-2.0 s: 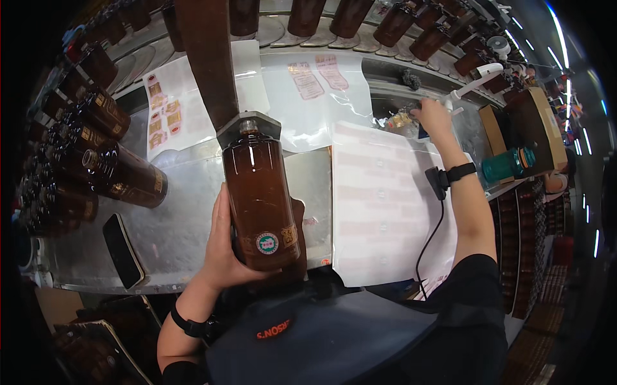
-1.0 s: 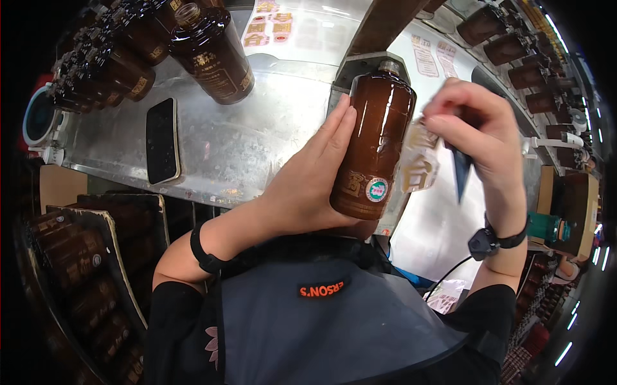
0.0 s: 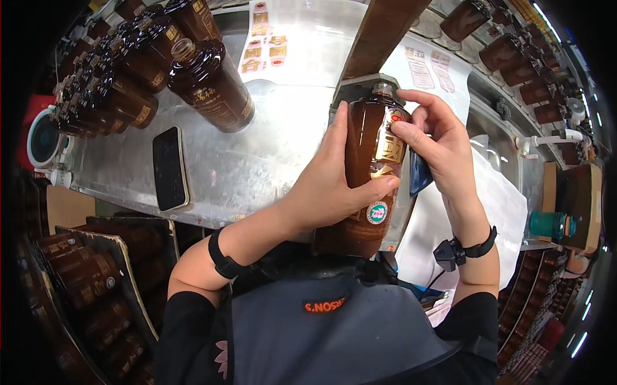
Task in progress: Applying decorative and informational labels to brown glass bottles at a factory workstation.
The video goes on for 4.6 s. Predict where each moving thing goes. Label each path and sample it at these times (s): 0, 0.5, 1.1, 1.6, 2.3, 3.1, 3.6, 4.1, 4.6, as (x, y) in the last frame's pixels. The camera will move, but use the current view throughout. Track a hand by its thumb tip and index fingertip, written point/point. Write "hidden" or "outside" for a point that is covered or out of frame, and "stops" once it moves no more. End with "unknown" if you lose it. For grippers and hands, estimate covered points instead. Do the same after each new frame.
gold character label: (389, 147) (386, 149) (385, 149) (380, 152) (373, 153) (371, 152) (376, 150) (379, 148) (390, 146)
blue squeegee: (419, 173) (418, 172) (416, 174) (406, 221) (401, 223) (399, 222) (408, 222) (407, 224) (412, 218)
left hand: (387, 183)/(347, 103) (388, 188)/(341, 109) (386, 194)/(343, 108) (389, 134)/(350, 99) (387, 123)/(358, 102) (387, 120)/(367, 106) (356, 129)/(357, 116) (366, 169)/(357, 126) (367, 163)/(366, 125)
right hand: (395, 130)/(397, 100) (392, 125)/(394, 100) (391, 125)/(393, 100) (379, 182)/(395, 133) (376, 185)/(388, 140) (374, 186)/(386, 138) (391, 179)/(387, 144) (389, 183)/(385, 145) (395, 177)/(385, 147)

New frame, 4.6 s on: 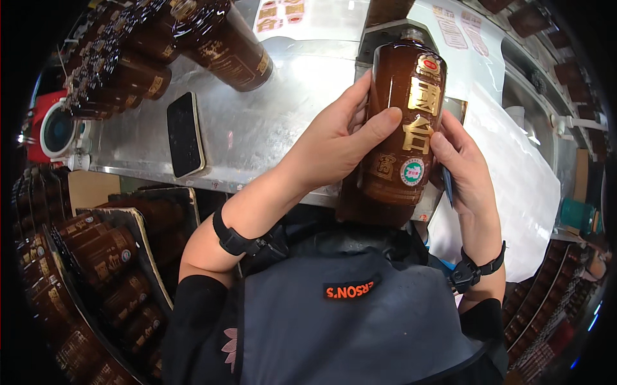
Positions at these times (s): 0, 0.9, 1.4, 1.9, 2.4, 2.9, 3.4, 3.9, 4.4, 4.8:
brown glass bottle: (403, 120) (408, 120) (406, 121) (401, 122) (395, 121) (388, 124) (405, 116) stops
gold character label: (423, 101) (433, 99) (425, 103) (418, 110) (409, 107) (396, 113) (412, 108) (406, 111) stops
blue squeegee: (448, 185) (454, 187) (482, 100) (473, 30) (422, 162) (468, 56) (469, 108) (465, 92) (468, 95) (465, 87)
left hand: (399, 114)/(396, 77) (415, 125)/(404, 82) (421, 149)/(402, 84) (414, 154)/(386, 76) (369, 228)/(357, 85) (365, 190)/(364, 97) (377, 158)/(355, 48) (398, 82)/(399, 46) (406, 80)/(407, 47) (406, 71)/(420, 58)
right hand: (430, 134)/(417, 104) (440, 140)/(425, 112) (496, 78)/(479, 66) (472, 34)/(466, 14) (429, 159)/(414, 130) (447, 95)/(438, 66) (471, 102)/(465, 95) (466, 85)/(457, 79) (468, 89)/(458, 82) (466, 82)/(455, 76)

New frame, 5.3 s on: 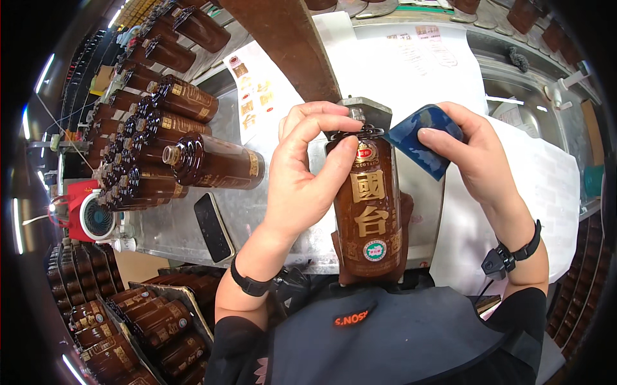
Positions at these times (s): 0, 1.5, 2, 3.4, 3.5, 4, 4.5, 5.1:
blue squeegee: (425, 140) (414, 149) (414, 154) (418, 147) (418, 148) (419, 149) (422, 147) (411, 149)
left hand: (351, 144)/(353, 129) (373, 153)/(366, 133) (377, 160)/(366, 132) (377, 146)/(365, 129) (378, 149)/(364, 128) (373, 144)/(364, 126) (376, 142)/(362, 125) (366, 181)/(338, 125)
right hand: (420, 138)/(412, 128) (411, 138)/(399, 132) (409, 144)/(395, 137) (416, 133)/(405, 125) (418, 135)/(407, 127) (417, 138)/(406, 129) (424, 131)/(411, 125) (412, 143)/(407, 129)

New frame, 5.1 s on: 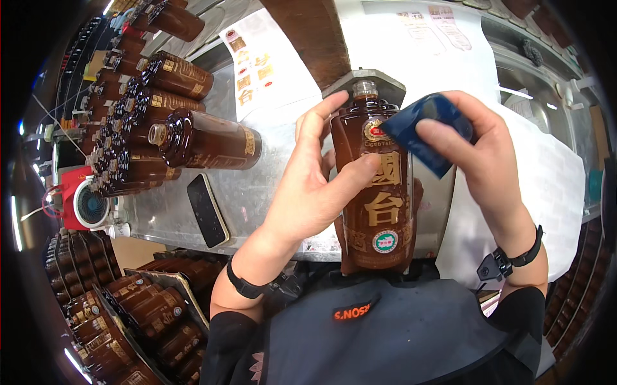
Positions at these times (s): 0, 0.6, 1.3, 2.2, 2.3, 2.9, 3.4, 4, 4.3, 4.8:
gold character label: (383, 172) (385, 172) (380, 173) (387, 168) (390, 168) (399, 161) (389, 161) (371, 166) (375, 161) (366, 163)
blue squeegee: (428, 132) (426, 132) (449, 126) (374, 232) (401, 114) (369, 282) (403, 202) (426, 123) (510, 88) (509, 56)
left hand: (376, 164)/(345, 101) (378, 150)/(352, 102) (393, 122)/(365, 101) (383, 245)/(321, 122) (388, 245)/(325, 123) (381, 262)/(343, 150) (385, 240)/(337, 153) (383, 245)/(331, 163) (389, 249)/(397, 199) (383, 241)/(376, 189)
right hand: (430, 125)/(424, 109) (428, 122)/(426, 106) (448, 116)/(444, 106) (411, 202)/(381, 188) (422, 147)/(395, 125) (416, 253)/(391, 245) (457, 159)/(449, 138) (447, 108)/(446, 89) (515, 77)/(510, 75) (496, 29)/(497, 49)

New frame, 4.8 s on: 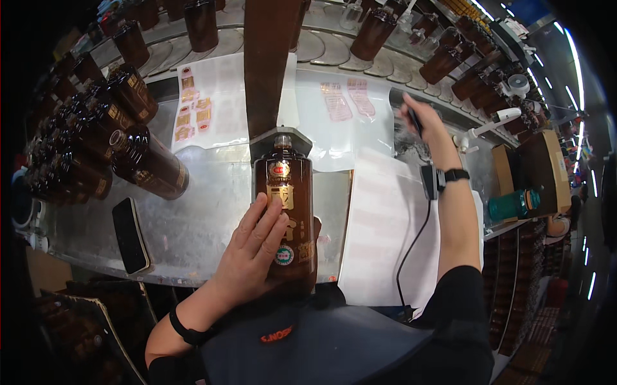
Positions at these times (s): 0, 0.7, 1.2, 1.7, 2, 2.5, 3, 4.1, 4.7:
blue squeegee: (415, 120) (402, 109) (403, 110) (408, 200) (348, 216) (347, 200) (340, 200) (330, 204) (329, 207)
clear text label: (362, 98) (377, 105) (385, 106) (315, 202) (287, 224) (292, 215) stops
left hand: (293, 266)/(289, 215) (291, 274)/(264, 199) (292, 261)/(281, 208) (299, 268)/(263, 184) (291, 255)/(266, 178) (312, 234)/(263, 168) (290, 203)/(274, 167) (300, 216)/(281, 168) (295, 209)/(282, 165)
right hand: (408, 99)/(405, 115) (382, 107)/(402, 110) (393, 102)/(398, 102) (375, 156)/(368, 150) (315, 187)/(311, 180) (311, 168)/(318, 163) (305, 166)/(313, 165) (293, 165)/(319, 166) (288, 170)/(320, 169)

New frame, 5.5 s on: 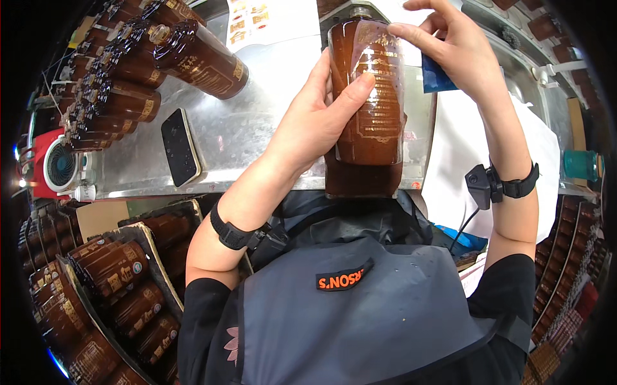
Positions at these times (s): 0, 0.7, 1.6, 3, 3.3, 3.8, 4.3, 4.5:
blue squeegee: (437, 73) (400, 7) (427, 28) (411, 97) (436, 65) (390, 106) (345, 81) (342, 35)
clear text label: (377, 85) (375, 86) (374, 90) (375, 90) (376, 88) (379, 69) (366, 109) (363, 90)
left hand: (374, 79)/(355, 49) (389, 107)/(349, 49) (385, 119)/(332, 58) (372, 163)/(334, 79) (373, 152)/(331, 70) (374, 157)/(329, 75) (355, 157)/(319, 73) (354, 149)/(309, 63)
right hand: (390, 28)/(411, 14) (388, 7)/outside (419, 22)/(419, 12) (408, 85)/(413, 77) (432, 61)/(436, 54) (415, 130)/(378, 105) (349, 82)/(351, 64) (336, 53)/(337, 29)

